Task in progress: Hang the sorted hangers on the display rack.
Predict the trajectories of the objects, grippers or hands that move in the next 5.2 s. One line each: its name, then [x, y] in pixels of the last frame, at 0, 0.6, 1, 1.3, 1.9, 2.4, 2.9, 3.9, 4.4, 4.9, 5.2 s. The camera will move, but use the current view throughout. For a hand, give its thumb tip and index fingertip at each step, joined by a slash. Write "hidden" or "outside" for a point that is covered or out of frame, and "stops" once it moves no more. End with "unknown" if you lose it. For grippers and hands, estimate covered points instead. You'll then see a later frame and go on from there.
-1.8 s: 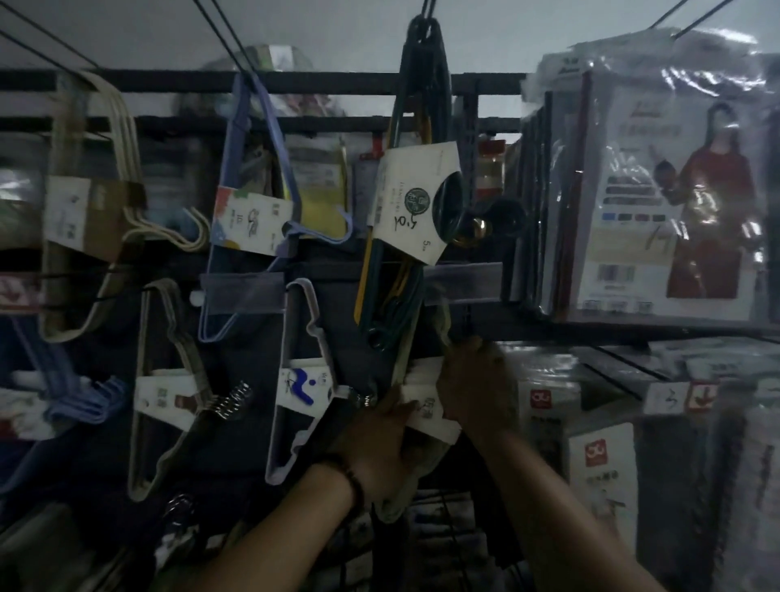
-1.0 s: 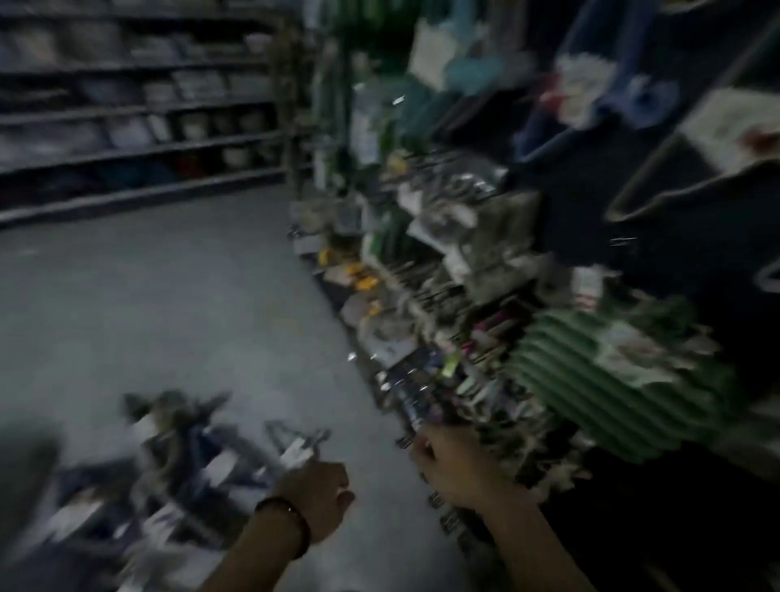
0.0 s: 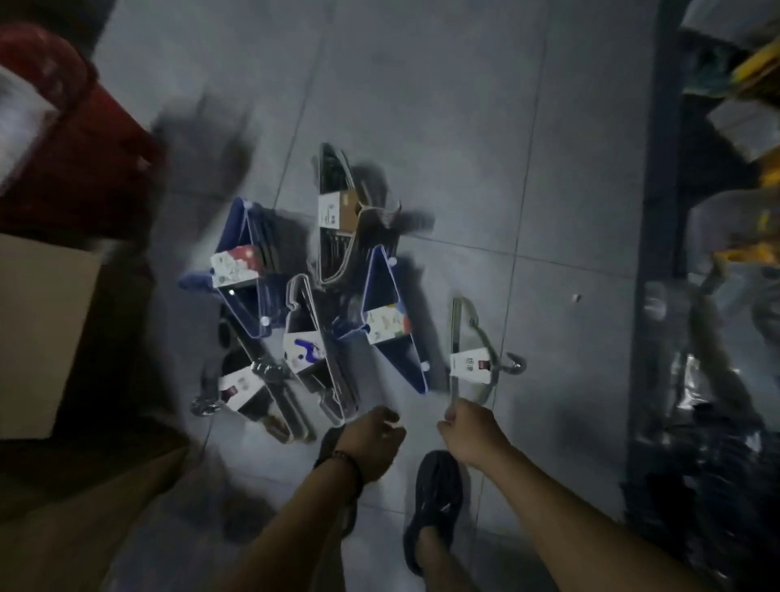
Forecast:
light blue hanger pack with colorful label: [389, 322] [387, 322] [386, 338] [391, 330] [413, 340] [464, 294] hidden hidden hidden hidden hidden
light blue hanger pack marked 8: hidden hidden [393, 310] [402, 309] [439, 321] [445, 382] hidden hidden hidden hidden hidden
left hand: [403, 428]/[397, 418] [402, 353]/[401, 352] [401, 372]/[402, 367] [403, 359]/[396, 351] [420, 369]/[399, 366] [411, 352]/[395, 297] unknown
right hand: [440, 422]/[446, 423] [409, 353]/[417, 352] [418, 361]/[423, 358] [415, 351]/[422, 354] [428, 387]/[434, 390] [536, 277]/[620, 182] unknown

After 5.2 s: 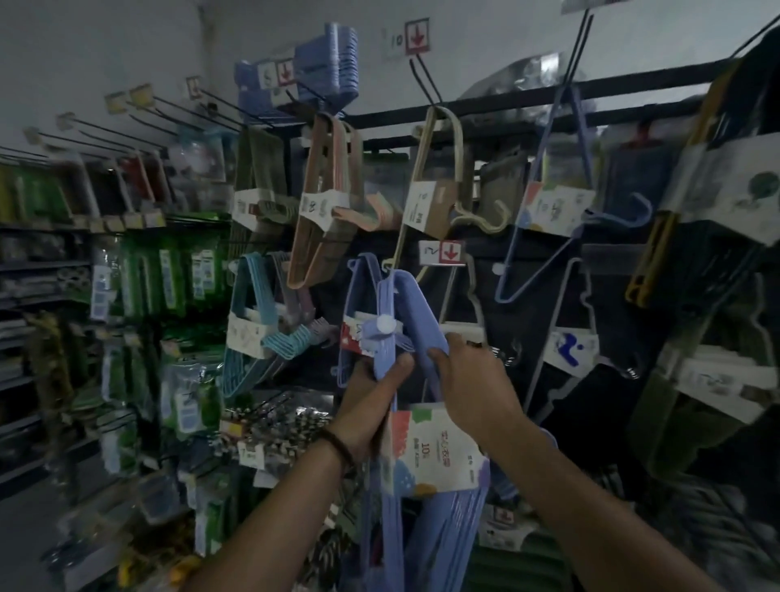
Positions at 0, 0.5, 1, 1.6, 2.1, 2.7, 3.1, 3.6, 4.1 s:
light blue hanger pack with colorful label: [433, 449] [499, 423] [622, 331] [600, 199] [608, 166] [575, 165] [575, 202] [536, 243] [536, 243]
light blue hanger pack marked 8: [331, 457] [428, 412] [433, 366] [458, 230] [489, 210] [494, 201] [506, 217] [537, 202] [576, 184]
left hand: [417, 353]/[406, 359] [447, 318]/[439, 354] [484, 275]/[486, 282] [524, 129]/[519, 148] [558, 89]/[543, 110] [539, 104]/[529, 114] [532, 128]/[525, 149] [535, 116]/[535, 141] [560, 127]/[535, 98]
right hand: [438, 357]/[436, 347] [526, 324]/[527, 343] [633, 220]/[644, 252] [613, 132]/[622, 132] [650, 71]/[646, 64] [598, 103]/[605, 91] [589, 158]/[594, 151] [558, 82]/[578, 127] [607, 104]/[612, 97]

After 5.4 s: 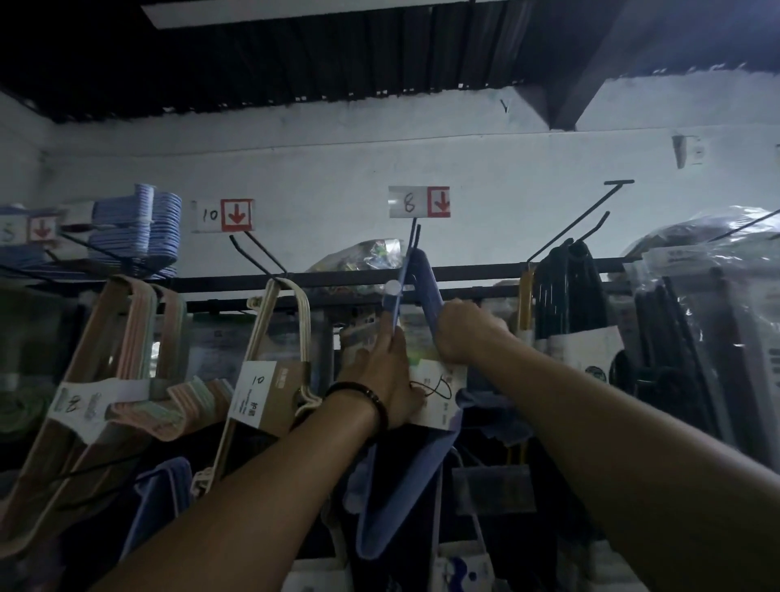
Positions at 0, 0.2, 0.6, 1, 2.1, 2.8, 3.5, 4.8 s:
left hand: [423, 392]/[405, 320] [409, 386]/[396, 359] [258, 507]/[228, 528] unknown
right hand: [439, 329]/[452, 320] [436, 305]/[449, 291] [303, 405]/[310, 431] unknown

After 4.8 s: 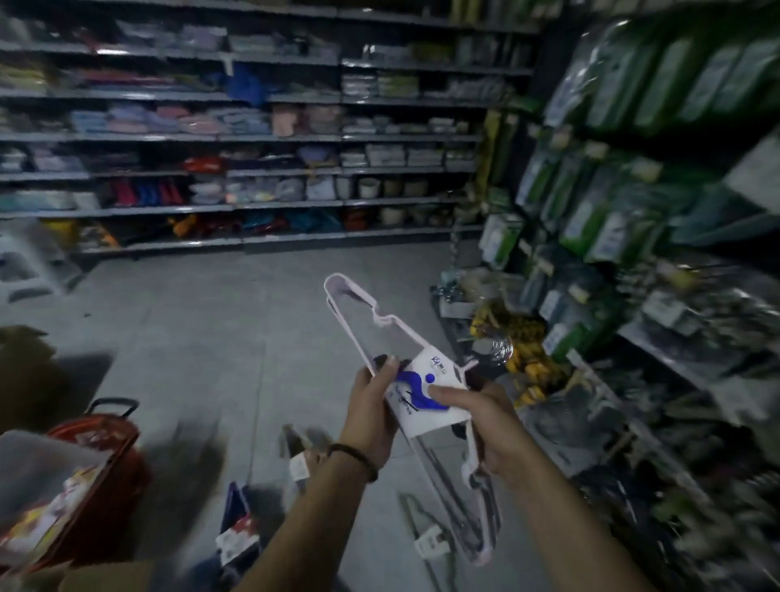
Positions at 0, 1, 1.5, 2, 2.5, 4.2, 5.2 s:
pink hanger pack with blue logo: [423, 394] outside hidden hidden hidden hidden hidden
pink hanger pack with blue logo: [429, 427] outside outside outside outside outside hidden
left hand: [402, 361]/[402, 369] outside outside outside unknown
right hand: [426, 400]/[430, 387] outside unknown

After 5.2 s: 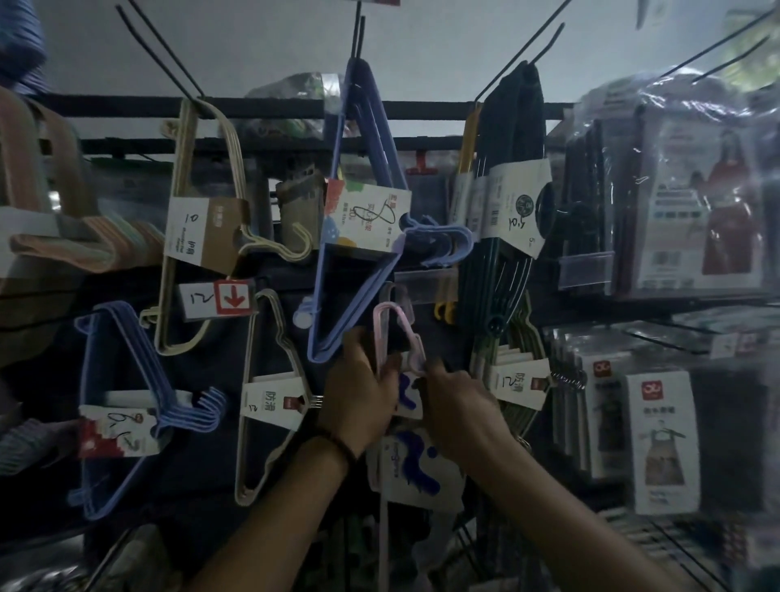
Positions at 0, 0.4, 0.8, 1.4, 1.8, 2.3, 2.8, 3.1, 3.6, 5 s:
pink hanger pack with blue logo: [418, 466] [425, 444] [421, 433] [407, 390] [406, 396] stops
left hand: [397, 352]/[381, 333] [402, 411]/[394, 346] [402, 406]/[395, 339] [408, 414]/[391, 343] [387, 433]/[374, 382] unknown
right hand: [436, 399]/[430, 377] [447, 380]/[450, 364] [429, 368]/[433, 357] [419, 356]/[418, 344] [404, 396]/[419, 379] outside unknown

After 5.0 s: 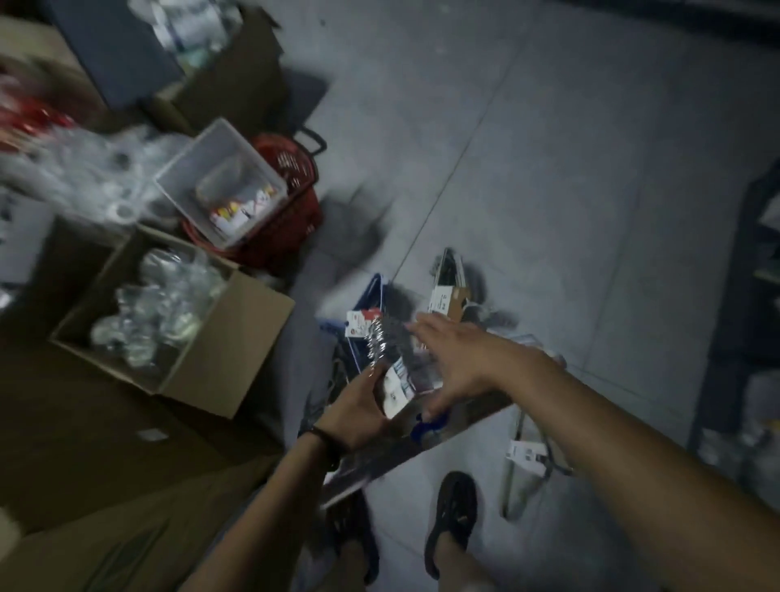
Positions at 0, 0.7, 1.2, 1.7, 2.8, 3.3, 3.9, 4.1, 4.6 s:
pink hanger pack with blue logo: [420, 409] [644, 410] hidden hidden hidden hidden hidden hidden hidden
pink hanger pack with blue logo: [408, 427] [591, 456] hidden hidden hidden hidden hidden hidden hidden
left hand: [408, 428]/[404, 377] [603, 339]/[507, 326] unknown
right hand: [423, 417]/[407, 326] [673, 484]/[660, 393] unknown

